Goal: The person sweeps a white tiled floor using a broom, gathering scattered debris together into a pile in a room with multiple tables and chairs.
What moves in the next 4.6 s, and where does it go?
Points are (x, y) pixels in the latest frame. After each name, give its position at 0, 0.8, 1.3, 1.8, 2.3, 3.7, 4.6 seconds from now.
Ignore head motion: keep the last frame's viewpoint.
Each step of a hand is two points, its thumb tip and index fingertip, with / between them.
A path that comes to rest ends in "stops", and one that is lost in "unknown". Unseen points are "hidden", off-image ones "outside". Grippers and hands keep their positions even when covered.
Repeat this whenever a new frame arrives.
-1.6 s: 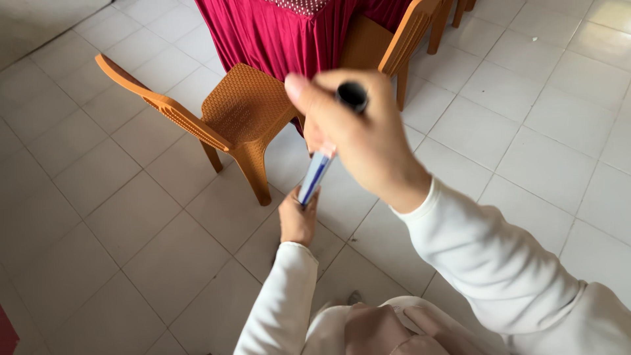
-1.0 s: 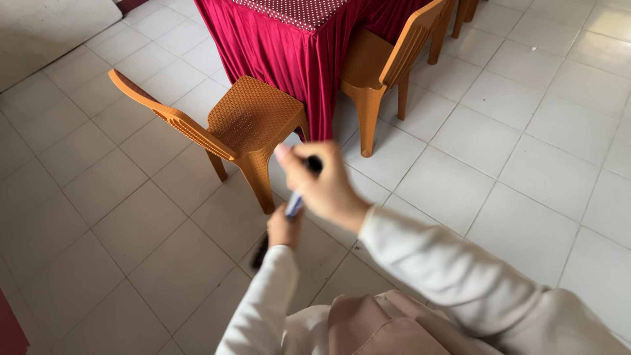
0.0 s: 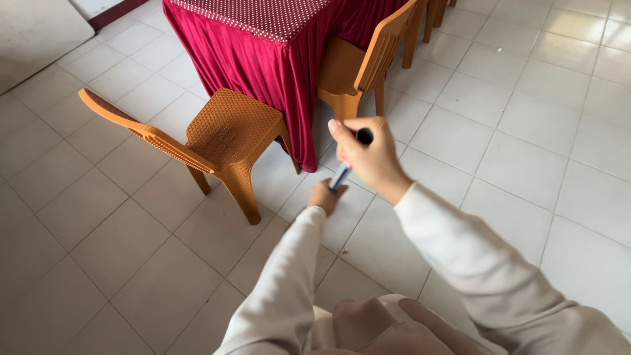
broom with blue and silver handle and purple head: (335, 183) (369, 203) (385, 202) (393, 217) (419, 178) (496, 165) (533, 156)
left hand: (348, 187)/(337, 186) (380, 207)/(371, 214) (399, 210)/(383, 216) (402, 223)/(389, 233) (423, 182)/(414, 187) (506, 187)/(491, 184) (524, 181)/(517, 176)
right hand: (329, 123)/(344, 156) (423, 115)/(436, 145) (544, 64)/(546, 122) (441, 135)/(451, 161) (546, 75)/(541, 115) (569, 117)/(560, 148) outside/(614, 145)

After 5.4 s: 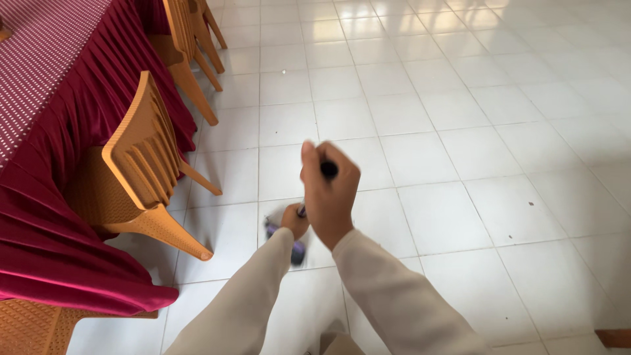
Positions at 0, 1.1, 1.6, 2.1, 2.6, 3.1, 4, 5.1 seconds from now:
broom with blue and silver handle and purple head: (302, 211) (319, 201) (266, 192) (301, 154) (304, 162) (319, 170) (342, 174) (406, 161)
left hand: (315, 212)/(313, 217) (322, 208)/(315, 213) (274, 203)/(264, 207) (307, 167)/(301, 176) (312, 174)/(306, 184) (328, 176)/(318, 193) (359, 193)/(346, 202) (413, 172)/(407, 174)
right hand: (306, 145)/(314, 178) (377, 115)/(377, 132) (298, 120)/(304, 126) (351, 58)/(357, 69) (318, 81)/(326, 92) (371, 3)/(381, 32) (329, 45)/(345, 72) (411, 47)/(413, 69)

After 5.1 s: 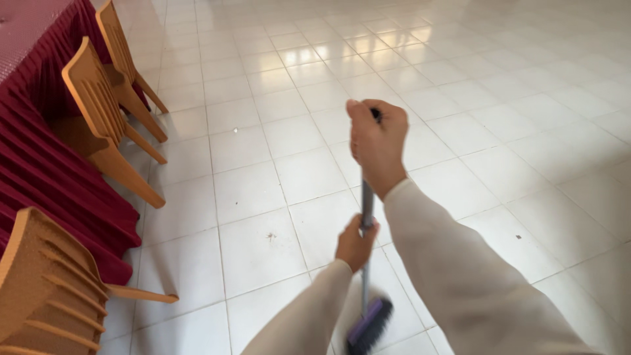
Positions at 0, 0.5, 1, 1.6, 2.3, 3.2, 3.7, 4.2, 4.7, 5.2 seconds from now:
broom with blue and silver handle and purple head: (367, 222) (362, 178) (341, 191) (318, 211) (284, 200) (315, 185) (304, 182) (344, 185) (332, 143) (341, 141)
left hand: (378, 223)/(372, 224) (375, 178)/(364, 185) (354, 188)/(345, 204) (330, 214)/(316, 236) (289, 201)/(287, 208) (320, 193)/(317, 205) (315, 188)/(307, 191) (365, 195)/(353, 207) (349, 158)/(340, 163) (330, 220)/(326, 221)
right hand: (350, 105)/(356, 130) (405, 43)/(407, 77) (362, 83)/(371, 120) (395, 44)/(409, 79) (308, 114)/(316, 151) (356, 30)/(375, 66) (309, 120)/(320, 147) (321, 63)/(339, 86) (359, 10)/(368, 41) (337, 46)/(350, 74)

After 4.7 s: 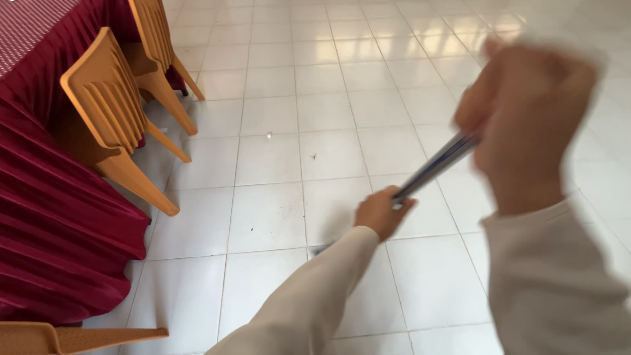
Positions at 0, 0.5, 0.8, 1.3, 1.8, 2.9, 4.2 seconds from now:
broom with blue and silver handle and purple head: (402, 195) (416, 200) (401, 172) (372, 228) (369, 199) (382, 214) (331, 188)
left hand: (415, 204)/(403, 205) (376, 267)/(370, 264) (380, 263)/(373, 257) (370, 225)/(362, 240) (365, 202)/(363, 210) (372, 214)/(369, 233) (331, 199)/(324, 207)
right hand: (499, 47)/(503, 96) (438, 78)/(449, 118) (487, 93)/(478, 135) (462, 68)/(457, 94) (405, 125)/(411, 143) (489, 43)/(505, 79) (357, 89)/(360, 119)

